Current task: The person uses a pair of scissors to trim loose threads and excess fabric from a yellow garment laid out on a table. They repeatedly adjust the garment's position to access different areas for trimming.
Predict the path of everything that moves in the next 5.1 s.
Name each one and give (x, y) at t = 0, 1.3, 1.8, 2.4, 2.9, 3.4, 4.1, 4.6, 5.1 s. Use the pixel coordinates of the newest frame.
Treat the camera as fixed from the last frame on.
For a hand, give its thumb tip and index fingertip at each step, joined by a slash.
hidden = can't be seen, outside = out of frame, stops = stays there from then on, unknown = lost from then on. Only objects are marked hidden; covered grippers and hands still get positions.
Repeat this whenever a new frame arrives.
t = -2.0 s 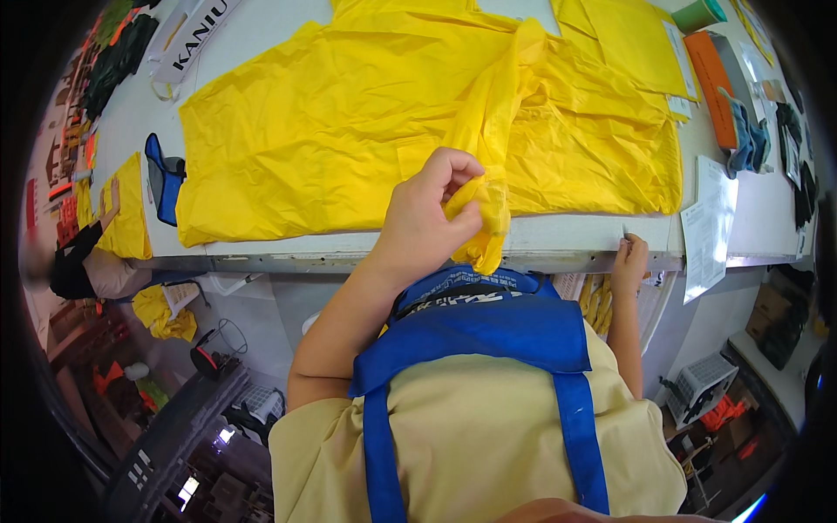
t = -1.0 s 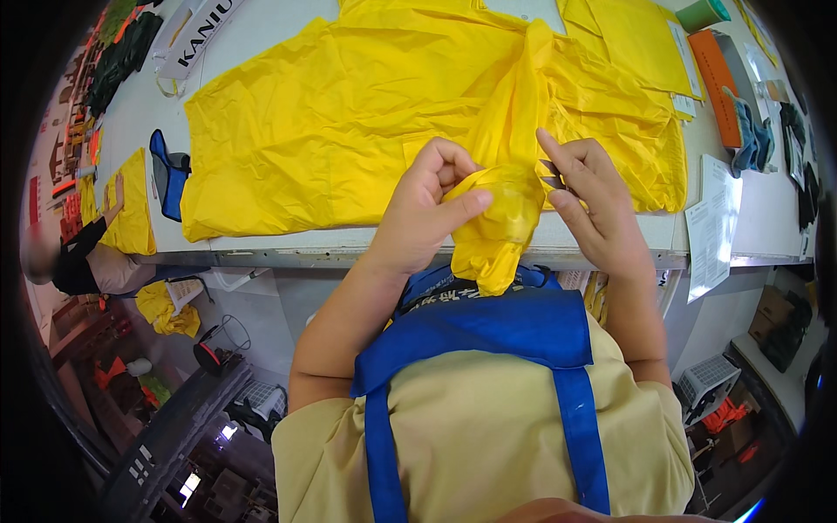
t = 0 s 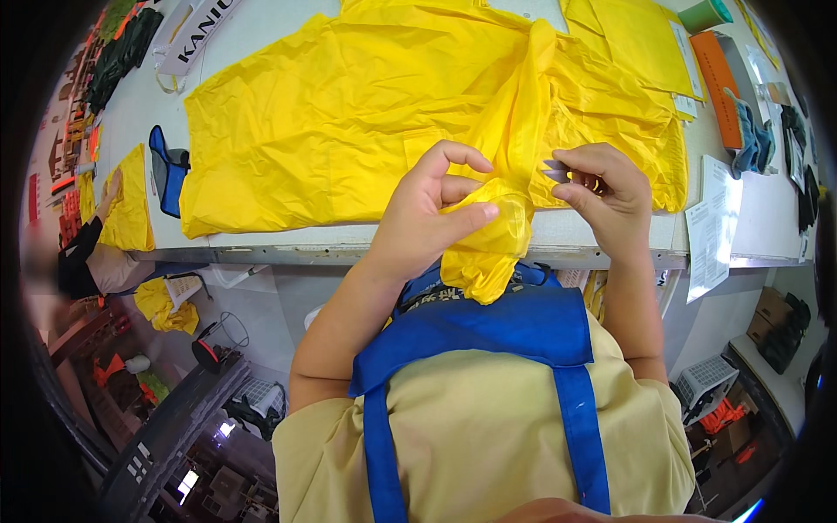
yellow garment: (425, 124) (435, 124) (482, 120) (416, 126) (418, 118) (392, 112) (388, 113) (390, 120) (375, 160)
small thread scissors: (570, 177) (546, 210) (645, 180) (693, 167) stops
left hand: (487, 206)/(483, 174) (503, 229)/(505, 194) (490, 220)/(495, 181) (479, 195)/(490, 175) (294, 105)/(297, 97) (307, 100)/(296, 99) (290, 49)/(288, 51) (306, 42)/(308, 34) (302, 217)/(301, 212)
right hand: (551, 196)/(555, 163) (537, 228)/(541, 196) (703, 163)/(713, 166) (516, 124)/(537, 129) (568, 82)/(582, 59) (533, 29)/(532, 24) (535, 22)/(548, 27) (553, 32)/(548, 17) (564, 197)/(563, 196)

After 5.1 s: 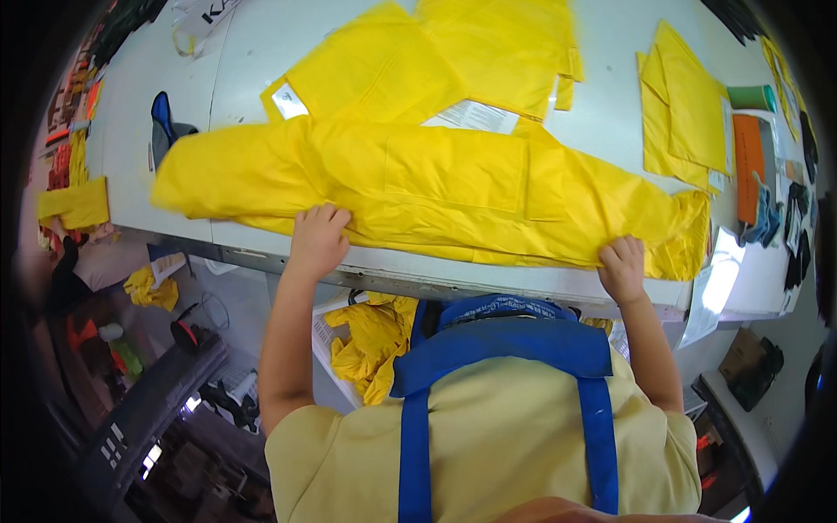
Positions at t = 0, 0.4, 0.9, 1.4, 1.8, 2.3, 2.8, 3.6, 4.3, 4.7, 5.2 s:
yellow garment: (438, 190) (494, 205) (498, 198) (474, 202) (489, 205) (485, 211) (387, 199) (374, 195) (651, 194) (635, 226) (585, 212)
left hand: (340, 235)/(339, 229) (402, 225)/(394, 186) (407, 226)/(396, 188) (413, 215)/(403, 180) (537, 137)/(538, 120) (475, 177)/(485, 166) (312, 224)/(282, 220) (234, 232)/(234, 215) (698, 278)/(718, 254) (583, 265)/(613, 241) (516, 242)/(521, 204)
right hand: (608, 258)/(610, 259) (658, 223)/(653, 207) (686, 205)/(682, 191) (519, 172)/(505, 129) (585, 165)/(594, 156) (549, 192)/(558, 163) (513, 174)/(518, 153) (470, 197)/(492, 160) (427, 289)/(428, 246) (678, 282)/(669, 267) (670, 202)/(686, 187)

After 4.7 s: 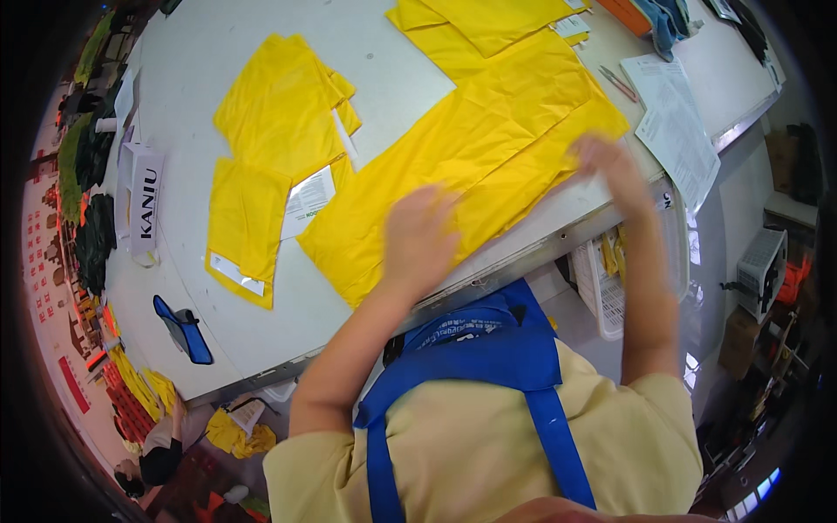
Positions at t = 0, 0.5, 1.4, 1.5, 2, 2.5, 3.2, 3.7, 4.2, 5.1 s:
yellow garment: (471, 163) (456, 182) (458, 166) (521, 110) (546, 128) (491, 135) (454, 155) (420, 174) (439, 182) (422, 234)
left hand: (461, 237)/(461, 195) (410, 255)/(387, 226) (418, 203)/(381, 142) (537, 111)/(473, 70) (464, 112)/(437, 101) (412, 128)/(395, 123) (362, 199)/(397, 184) (435, 225)/(419, 212) (445, 231)/(438, 216) (342, 291)/(342, 280)
right hand: (570, 170)/(557, 163) (544, 93)/(546, 65) (473, 142)/(456, 128) (481, 132)/(459, 125) (497, 123)/(473, 115) (515, 193)/(498, 193) (528, 133)/(532, 131) (493, 120)/(514, 75) (466, 153)/(464, 153) (471, 261)/(451, 201)

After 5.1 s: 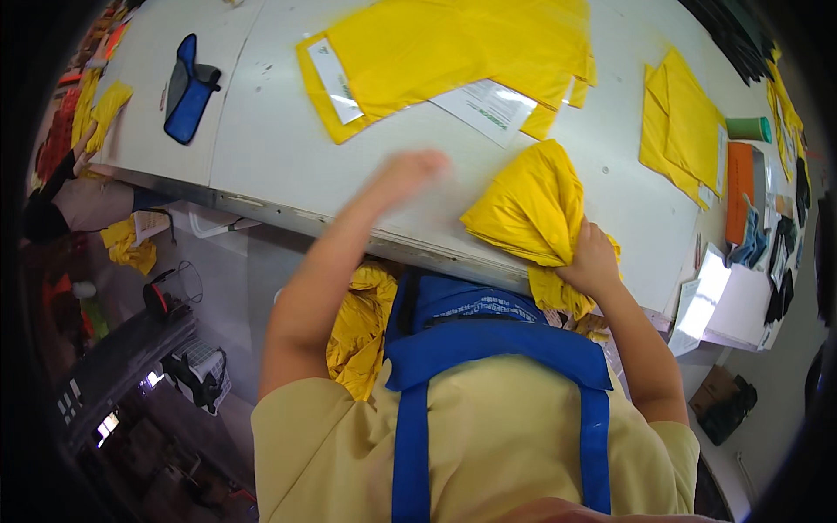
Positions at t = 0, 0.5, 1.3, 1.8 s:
yellow garment: (539, 216) (503, 175) (466, 266) (485, 204)
yellow pouch with label window: (382, 63) (388, 174) (383, 149) (374, 154)
left hand: (443, 196)/(443, 187) (454, 237)/(446, 201) (390, 203)/(405, 163) (448, 237)/(449, 227)
right hand: (558, 267)/(584, 217) (531, 225)/(552, 175) (520, 271)/(495, 218) (500, 234)/(517, 181)

